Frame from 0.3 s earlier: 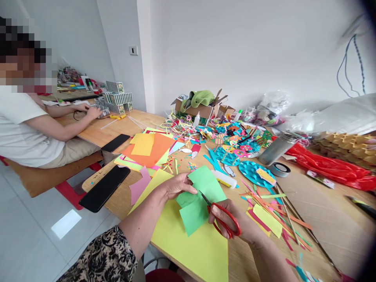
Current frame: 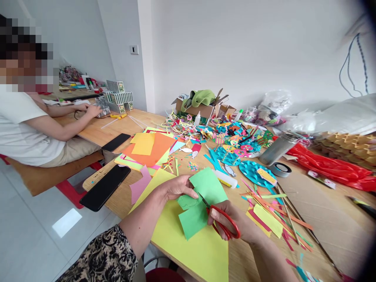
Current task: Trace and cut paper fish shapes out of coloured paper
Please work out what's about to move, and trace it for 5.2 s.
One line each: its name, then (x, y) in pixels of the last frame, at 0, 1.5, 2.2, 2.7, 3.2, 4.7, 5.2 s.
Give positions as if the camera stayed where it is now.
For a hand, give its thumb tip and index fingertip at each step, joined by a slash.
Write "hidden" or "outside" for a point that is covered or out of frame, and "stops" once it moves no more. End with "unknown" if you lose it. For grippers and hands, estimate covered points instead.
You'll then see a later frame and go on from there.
red-handled scissors: (220, 219) (220, 215) (206, 250) (212, 248) stops
large green paper sheet: (202, 201) (205, 209) (210, 213) stops
small green paper rectangle: (187, 201) (183, 204) (193, 181) (203, 188) (268, 208) (268, 218) (268, 218)
yellow fish template on pink paper: (266, 176) (266, 176) (266, 176) (266, 176) (266, 176) hidden (221, 183)
left hand: (199, 199)/(205, 185) (197, 198)/(205, 181) (191, 173)/(189, 164) (198, 183)/(199, 171) (200, 178)/(201, 171) stops
right hand: (209, 211)/(210, 227) (208, 211)/(211, 223) (214, 251)/(209, 250) (210, 194)/(211, 192) (273, 211)/(279, 218) unknown

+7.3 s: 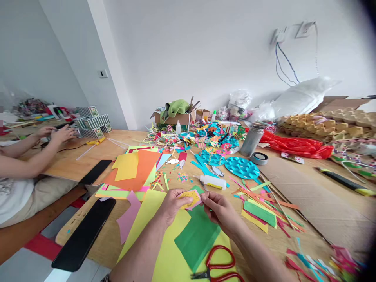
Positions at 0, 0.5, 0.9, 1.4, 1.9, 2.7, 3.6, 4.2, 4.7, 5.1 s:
thin wooden stick: (277, 201) (277, 201) (277, 201) (277, 201) (277, 201) (277, 201) (277, 201) (275, 187) (272, 183) (276, 164)
right hand: (201, 194)/(202, 203) (200, 195)/(201, 204) (198, 198)/(199, 202) (197, 199)/(199, 203) (198, 199)/(200, 204) (198, 198)/(198, 204) (206, 191)/(205, 195) (276, 196)/(281, 198) (273, 194)/(278, 192) (280, 180)/(278, 181)

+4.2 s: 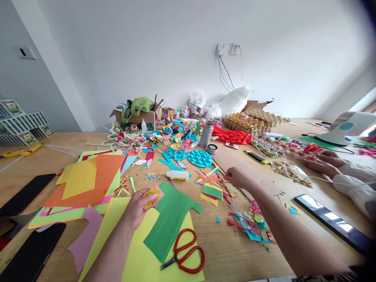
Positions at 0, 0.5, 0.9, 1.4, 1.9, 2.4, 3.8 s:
thin wooden stick: (221, 170) (219, 167) (218, 153) (168, 189) (168, 190) (168, 192) (169, 195)
right hand: (222, 176)/(225, 177) (221, 175)/(223, 173) (221, 165)/(221, 165) (180, 195)/(176, 196) (181, 196)/(177, 196) stops

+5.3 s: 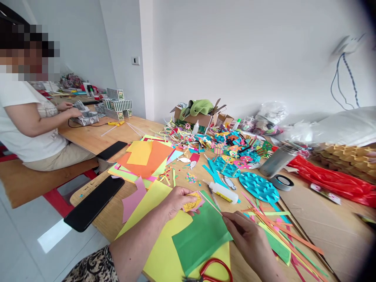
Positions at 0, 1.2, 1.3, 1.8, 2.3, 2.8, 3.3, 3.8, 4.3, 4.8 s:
red-handled scissors: (212, 273) (212, 273) (212, 273) (212, 273) (212, 273) (212, 273) (212, 273) outside outside (236, 216)
yellow fish template on pink paper: (193, 203) (208, 218) (208, 219) (209, 220) (209, 222) (204, 203) (199, 195) (199, 194) (190, 188) (210, 206)
thin wooden stick: (213, 205) (221, 203) (222, 203) (219, 204) (221, 209) (296, 214) (295, 235) stops
left hand: (201, 200)/(201, 202) (214, 215)/(208, 221) (213, 213)/(206, 219) (215, 220)/(209, 224) (215, 218)/(209, 223) (205, 200)/(203, 203) (199, 194)/(194, 194) (199, 198)/(194, 192) (198, 193)/(195, 192) (195, 202)/(206, 207)
right hand: (224, 219)/(219, 216) (215, 216)/(217, 228) (215, 217)/(218, 228) (214, 217)/(220, 234) (211, 218)/(218, 235) (306, 230)/(296, 234) (276, 237)/(272, 240) outside outside (223, 202)/(223, 213)

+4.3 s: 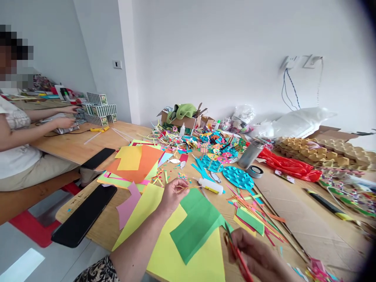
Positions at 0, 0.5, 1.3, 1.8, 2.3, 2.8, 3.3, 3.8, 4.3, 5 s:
red-handled scissors: (237, 255) (221, 202) (212, 206) (213, 206) (205, 220) stops
yellow fish template on pink paper: (183, 186) (201, 198) (195, 192) (193, 194) (186, 187) stops
left hand: (190, 189)/(187, 188) (188, 197)/(198, 200) (201, 195)/(198, 194) (199, 194)/(198, 193) (191, 185)/(190, 186) (195, 191)/(194, 192) (194, 191)/(194, 191) (196, 193)/(196, 194) (196, 197)/(196, 196) (195, 197)/(197, 196)
right hand: (238, 253)/(234, 259) (211, 192)/(212, 202) (200, 204)/(205, 200) (202, 200)/(207, 204) (192, 213)/(198, 223) (194, 210)/(200, 222) stops

